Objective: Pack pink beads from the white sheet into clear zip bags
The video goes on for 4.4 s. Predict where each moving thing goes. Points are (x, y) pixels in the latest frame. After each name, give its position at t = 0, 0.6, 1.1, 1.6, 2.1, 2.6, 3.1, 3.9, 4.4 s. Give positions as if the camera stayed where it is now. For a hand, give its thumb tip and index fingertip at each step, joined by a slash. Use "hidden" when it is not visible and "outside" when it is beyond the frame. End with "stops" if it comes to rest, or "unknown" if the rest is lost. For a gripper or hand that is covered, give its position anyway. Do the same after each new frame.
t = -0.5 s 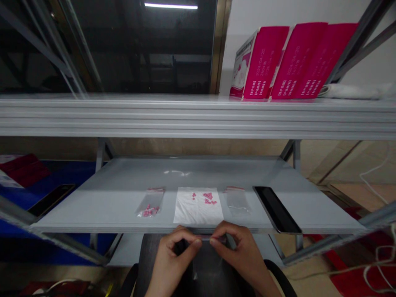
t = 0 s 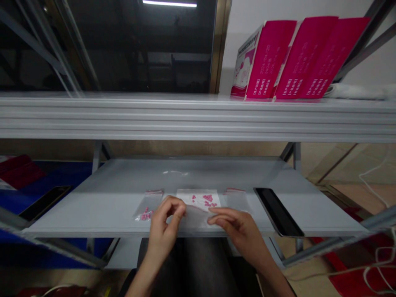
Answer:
clear zip bag: (196, 219) (203, 172) (201, 179) stops
clear zip bag: (148, 205) (148, 205) (148, 205) (148, 201) (182, 212) (188, 230) (193, 252) (193, 251) (196, 247)
left hand: (186, 206)/(188, 213) (201, 175)/(202, 169) (183, 171)/(187, 166) (148, 213)/(150, 210) (166, 229)/(177, 225) (165, 238)/(165, 232) (197, 254)/(190, 278) (194, 262)/(195, 280) (189, 261)/(187, 278)
right hand: (215, 216)/(208, 218) (207, 172)/(208, 173) (210, 175)/(209, 173) (163, 220)/(150, 211) (192, 206)/(193, 209) (200, 239)/(203, 236) (191, 267)/(194, 265) (199, 262)/(197, 260) (213, 249)/(207, 245)

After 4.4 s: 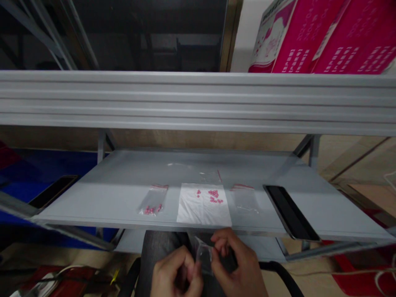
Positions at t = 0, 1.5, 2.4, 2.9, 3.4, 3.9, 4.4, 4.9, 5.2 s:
clear zip bag: (203, 257) (197, 243) (194, 257) (188, 246) (186, 193) (188, 192) (192, 192) stops
left hand: (193, 261)/(191, 280) (203, 254)/(199, 230) (198, 278)/(205, 243) (195, 251)/(193, 228) (191, 201)/(192, 187) (189, 201)/(191, 188) (189, 199)/(191, 189) (189, 196)/(192, 185) (189, 196)/(191, 185)
right hand: (219, 250)/(212, 247) (204, 258)/(195, 253) (202, 268)/(193, 274) (219, 240)/(211, 231) (203, 188)/(199, 183) (198, 188)/(195, 181) (199, 188)/(196, 181) (198, 190)/(195, 181) (197, 191)/(194, 182)

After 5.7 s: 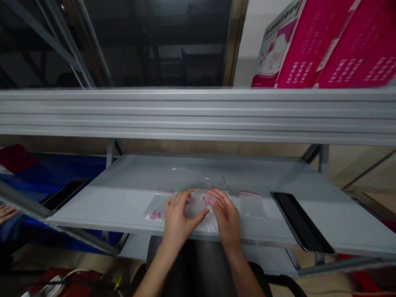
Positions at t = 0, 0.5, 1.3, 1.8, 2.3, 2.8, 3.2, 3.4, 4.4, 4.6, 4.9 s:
clear zip bag: (197, 205) (221, 255) (221, 253) (219, 248) (225, 247) (220, 229) (214, 175) (215, 176) (212, 181) stops
clear zip bag: (157, 205) (157, 205) (157, 205) (157, 205) (157, 205) (157, 205) (157, 205) (157, 205) (173, 201) (186, 221) (198, 250)
left hand: (201, 207)/(196, 190) (215, 232)/(216, 239) (219, 241)/(220, 254) (212, 236)/(214, 248) (220, 241)/(222, 242) (220, 221)/(221, 223) (209, 173)/(208, 170) (210, 171)/(208, 166) (165, 215)/(169, 212) (177, 232)/(183, 232) (184, 256)/(186, 257)
right hand: (209, 201)/(210, 190) (230, 239)/(231, 250) (229, 245)/(227, 249) (229, 239)/(228, 243) (229, 242)/(229, 247) (224, 218)/(224, 224) (222, 171)/(223, 173) (221, 172)/(222, 170) (191, 205)/(187, 201) (199, 214)/(199, 221) (213, 249)/(211, 252)

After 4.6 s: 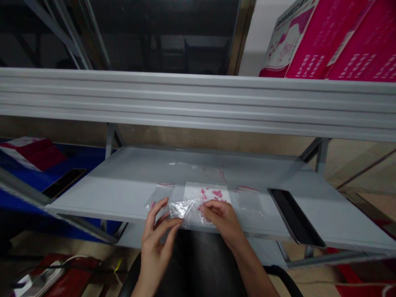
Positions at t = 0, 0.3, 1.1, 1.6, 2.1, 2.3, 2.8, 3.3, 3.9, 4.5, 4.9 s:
clear zip bag: (185, 212) (197, 239) (207, 251) (217, 253) (217, 244) (216, 243) (222, 249) (220, 244) (207, 241) (199, 242) (202, 241)
left hand: (176, 222)/(183, 222) (183, 244)/(184, 246) (211, 265)/(204, 285) (210, 264)/(211, 280) (217, 273)/(209, 226) (212, 256)/(213, 228) (215, 253)/(214, 232) (216, 254)/(217, 232) (201, 252)/(204, 225) (202, 262)/(199, 215) (214, 250)/(214, 230)
right hand: (198, 206)/(198, 212) (211, 239)/(209, 241) (200, 275)/(206, 276) (220, 269)/(222, 275) (222, 249)/(221, 252) (225, 245)/(227, 251) (213, 259)/(207, 241) (217, 245)/(208, 245) (215, 241)/(213, 248) (206, 238)/(198, 233) (204, 252)/(199, 239)

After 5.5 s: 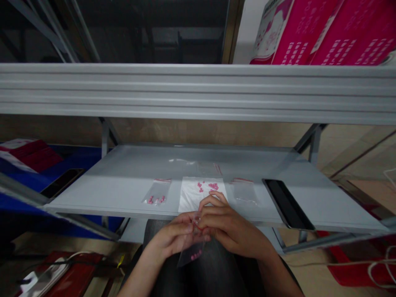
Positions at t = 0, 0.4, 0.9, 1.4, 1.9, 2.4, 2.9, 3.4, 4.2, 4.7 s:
clear zip bag: (193, 244) (194, 245) (186, 188) (192, 185) (194, 185) (187, 184) (196, 192) (209, 232) (212, 225) (214, 221)
left hand: (193, 230)/(205, 222) (191, 228)/(208, 215) (189, 193)/(191, 180) (190, 192)/(193, 180) (190, 190)/(194, 181) (186, 191)/(190, 179) (200, 198)/(196, 178) (205, 211)/(201, 214) (207, 220)/(204, 228) (207, 208)/(205, 217)
right hand: (203, 230)/(202, 241) (201, 231)/(192, 229) (215, 181)/(208, 177) (202, 181)/(196, 175) (206, 182)/(198, 175) (209, 185)/(200, 182) (201, 195)/(201, 197) (218, 214)/(221, 221) (216, 221)/(215, 221) (219, 209)/(213, 212)

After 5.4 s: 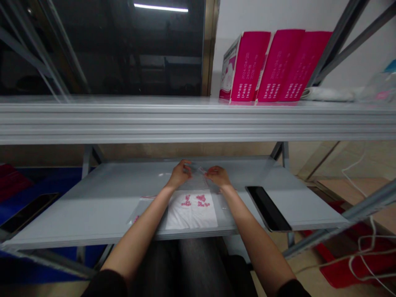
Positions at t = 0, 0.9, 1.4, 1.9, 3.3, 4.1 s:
clear zip bag: (198, 174) (194, 182) stops
clear zip bag: (140, 210) (148, 210) (173, 229) (180, 286) outside (191, 282)
left hand: (195, 167)/(194, 164) (145, 219)/(146, 214) (160, 240)/(170, 234) (168, 274)/(170, 270) outside outside/(186, 253)

